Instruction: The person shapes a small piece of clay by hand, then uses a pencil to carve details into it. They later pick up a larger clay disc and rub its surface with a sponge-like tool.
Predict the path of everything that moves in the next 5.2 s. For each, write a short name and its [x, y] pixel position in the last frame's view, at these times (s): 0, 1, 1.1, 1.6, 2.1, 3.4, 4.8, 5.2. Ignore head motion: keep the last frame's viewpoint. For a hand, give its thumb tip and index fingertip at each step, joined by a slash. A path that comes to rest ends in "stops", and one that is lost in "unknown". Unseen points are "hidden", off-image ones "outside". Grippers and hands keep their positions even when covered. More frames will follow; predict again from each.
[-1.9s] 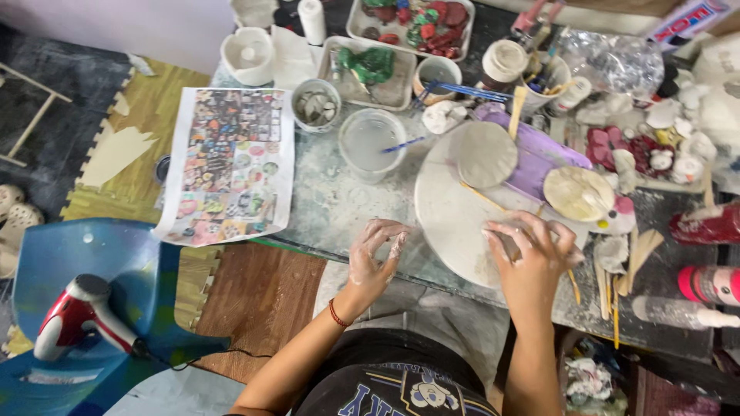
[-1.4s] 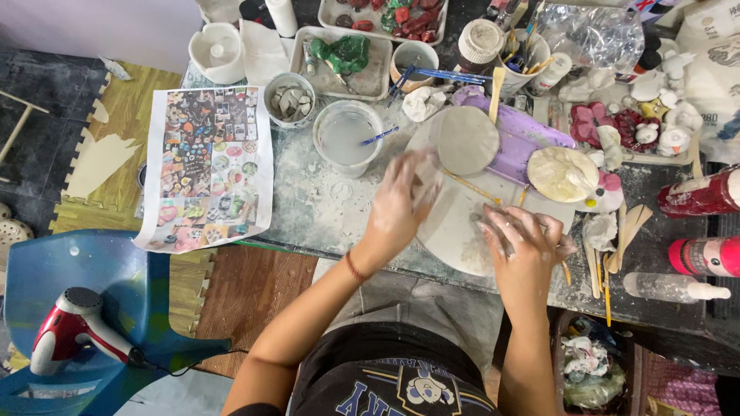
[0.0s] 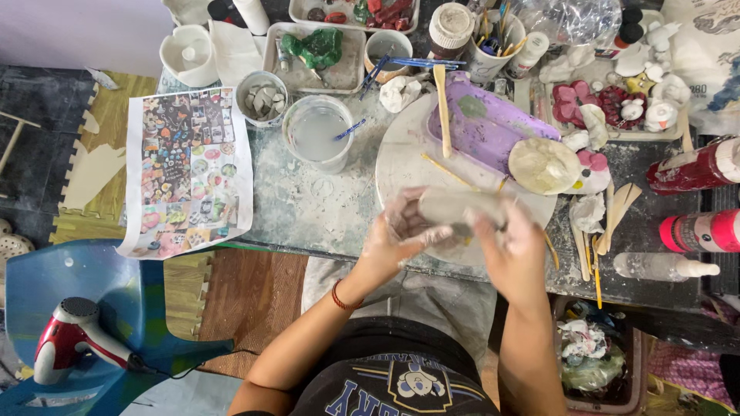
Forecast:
round gray clay disc: [460, 208] [438, 246] [443, 246] [413, 252] [407, 238] [443, 233] [443, 249] [447, 252]
round yellowish sponge: [543, 166] [543, 166] [543, 166] [543, 166] [585, 194] [458, 238] [564, 239] [543, 244]
left hand: [438, 233]/[436, 205] [430, 241]/[435, 222] [430, 245]/[436, 220] [406, 248]/[409, 227] [381, 227]/[405, 204] [404, 218]/[447, 186] [427, 256]/[436, 216] [439, 262]/[445, 224]
right hand: [472, 216]/[471, 197] [474, 248]/[476, 238] [478, 247]/[480, 242] [533, 215]/[550, 198] [615, 192]/[608, 178] [426, 260]/[413, 245] [533, 256]/[541, 240] [540, 262]/[544, 234]

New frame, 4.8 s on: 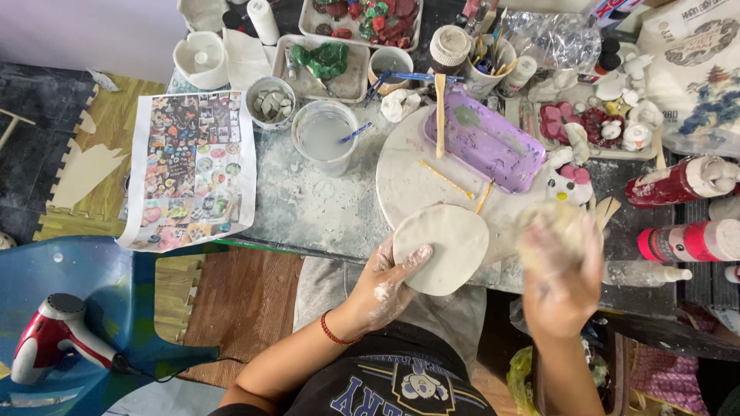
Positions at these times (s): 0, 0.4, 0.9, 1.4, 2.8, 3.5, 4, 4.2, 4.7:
round gray clay disc: [441, 250] [444, 253] [443, 249] [441, 238] [434, 236] [427, 225] [457, 252] [458, 255] [450, 256]
round yellowish sponge: [555, 237] [536, 242] [479, 279] [530, 243] [512, 292] [499, 317] [547, 258] [521, 258] [503, 251]
left hand: [427, 251]/[436, 215] [438, 257]/[443, 223] [438, 245]/[437, 208] [436, 232]/[436, 191] [426, 227]/[439, 211] [416, 221]/[426, 199] [453, 269]/[449, 244] [458, 263]/[455, 244] [444, 267]/[450, 246]
right hand: [527, 251]/[534, 235] [533, 257]/[536, 231] [473, 297]/[484, 270] [525, 268]/[529, 245] [517, 313]/[527, 290] [522, 322]/[510, 294] [547, 266]/[542, 238] [517, 268]/[526, 239] [490, 255]/[497, 236]

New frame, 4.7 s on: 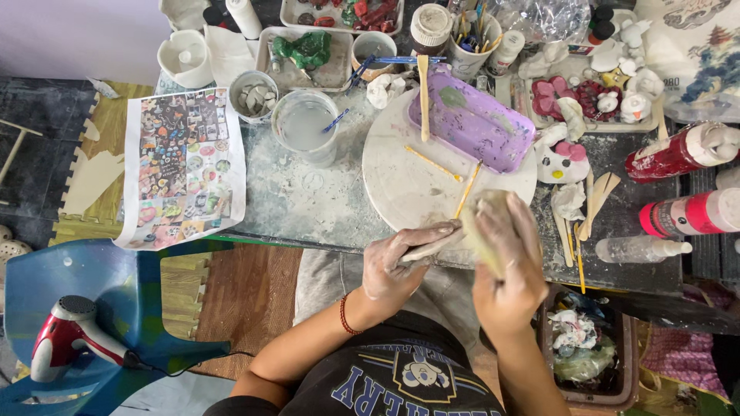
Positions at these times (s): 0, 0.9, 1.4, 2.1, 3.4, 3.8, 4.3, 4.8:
round gray clay disc: [437, 244] [440, 241] [434, 250] [428, 239] [468, 281] [458, 230] [454, 238] [445, 224]
round yellowish sponge: [483, 236] [493, 227] [489, 244] [478, 238] [480, 201] [574, 205] [533, 252] [473, 273]
left hand: [433, 255]/[436, 234] [440, 244]/[440, 231] [448, 254]/[439, 239] [434, 236]/[427, 213] [463, 273]/[476, 254] [453, 243]/[458, 224] [451, 234]/[455, 208] [440, 215]/[451, 204]
right hand: [474, 240]/[479, 221] [494, 235]/[488, 207] [463, 253]/[471, 232] [465, 252]/[466, 232] [486, 207]/[482, 184] [590, 215]/[588, 194] [526, 266]/[532, 234] [445, 280]/[454, 270]

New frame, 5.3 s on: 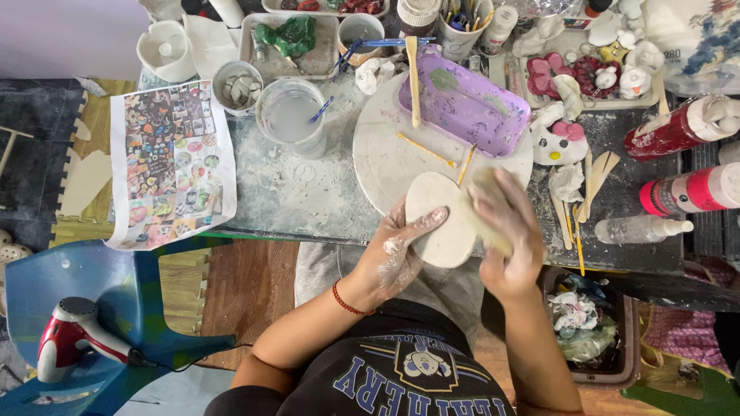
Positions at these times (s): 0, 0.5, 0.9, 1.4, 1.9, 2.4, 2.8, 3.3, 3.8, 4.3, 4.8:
round gray clay disc: [442, 220] [411, 198] [439, 218] [440, 236] [433, 222] [442, 255] [424, 219] [427, 211] [441, 223] [432, 224] [431, 221]
round yellowish sponge: [491, 214] [450, 260] [500, 227] [487, 218] [471, 276] [471, 202] [482, 256] [516, 256] [540, 253] [533, 255] [464, 205]
left hand: [437, 213]/[443, 190] [404, 192]/[410, 175] [442, 229]/[427, 186] [437, 235]/[442, 212] [428, 222]/[434, 197] [437, 252]/[445, 220] [421, 220]/[422, 194] [401, 209]/[406, 187] [396, 194]/[462, 184] [387, 197]/[436, 154] [397, 201]/[435, 156]
right hand: [488, 246]/[483, 206] [448, 279]/[450, 250] [469, 238]/[502, 206] [501, 236]/[494, 202] [434, 290]/[453, 280] [490, 227]/[473, 196] [472, 298]/[469, 257] [549, 250]/[518, 236] [601, 255]/[540, 213] [536, 270]/[541, 246] [445, 217]/[457, 201]

